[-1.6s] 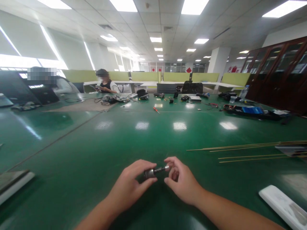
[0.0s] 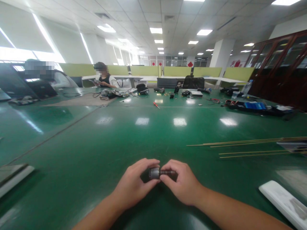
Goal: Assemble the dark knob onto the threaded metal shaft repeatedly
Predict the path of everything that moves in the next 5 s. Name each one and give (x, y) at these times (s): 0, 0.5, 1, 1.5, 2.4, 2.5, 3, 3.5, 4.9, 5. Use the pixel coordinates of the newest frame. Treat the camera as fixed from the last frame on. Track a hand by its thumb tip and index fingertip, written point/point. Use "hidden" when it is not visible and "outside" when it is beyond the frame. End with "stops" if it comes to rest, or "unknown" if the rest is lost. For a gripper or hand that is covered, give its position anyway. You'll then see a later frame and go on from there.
dark knob with threaded metal shaft: (158, 173) (158, 173) (157, 173) (157, 173) (157, 173) (156, 173) (156, 172) (155, 171) (153, 168) (153, 167)
left hand: (156, 177)/(160, 164) (156, 177)/(159, 170) (155, 177)/(157, 171) (155, 176)/(157, 171) (154, 177)/(157, 170) (154, 176)/(157, 169) (154, 175)/(156, 169) (153, 173)/(155, 167) (150, 171)/(152, 164) (150, 170)/(152, 164)
right hand: (162, 177)/(161, 176) (162, 176)/(162, 176) (162, 176)/(161, 177) (162, 177)/(162, 176) (163, 176)/(162, 175) (163, 176)/(162, 175) (164, 175)/(162, 174) (165, 173)/(164, 172) (167, 169)/(165, 169) (167, 169)/(165, 169)

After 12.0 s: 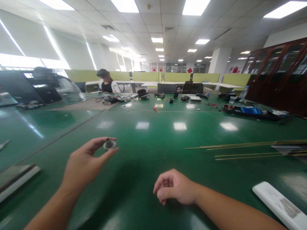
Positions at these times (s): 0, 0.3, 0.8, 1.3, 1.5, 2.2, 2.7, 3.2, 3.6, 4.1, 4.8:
dark knob with threaded metal shaft: hidden (154, 162) (156, 173) (156, 175) (156, 175) (156, 177) (157, 177) (157, 177) stops
right hand: (155, 197)/(156, 192) (166, 173)/(165, 163) (166, 180)/(161, 168) (162, 182)/(160, 177) (162, 180)/(160, 175) (161, 180)/(162, 179) stops

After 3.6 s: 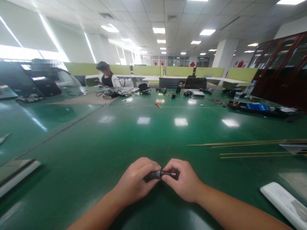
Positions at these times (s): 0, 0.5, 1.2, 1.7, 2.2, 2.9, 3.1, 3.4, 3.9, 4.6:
dark knob with threaded metal shaft: (159, 174) (159, 174) (158, 173) (157, 172) (157, 172) (156, 171) (156, 171) (156, 171) (155, 170) (153, 168)
left hand: (158, 177)/(160, 173) (157, 176)/(160, 173) (157, 175)/(160, 171) (156, 174)/(159, 171) (156, 173)/(158, 170) (155, 174)/(158, 170) (155, 173)/(158, 170) (155, 173)/(157, 169) (154, 171)/(156, 168) (152, 169)/(154, 167)

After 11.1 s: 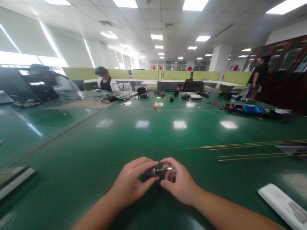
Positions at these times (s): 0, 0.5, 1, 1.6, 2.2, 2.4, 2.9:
dark knob with threaded metal shaft: (157, 171) (158, 175) stops
left hand: (154, 175)/(159, 164) (157, 179)/(159, 173) stops
right hand: (163, 184)/(160, 165) (165, 183)/(161, 174) (162, 181)/(162, 180) stops

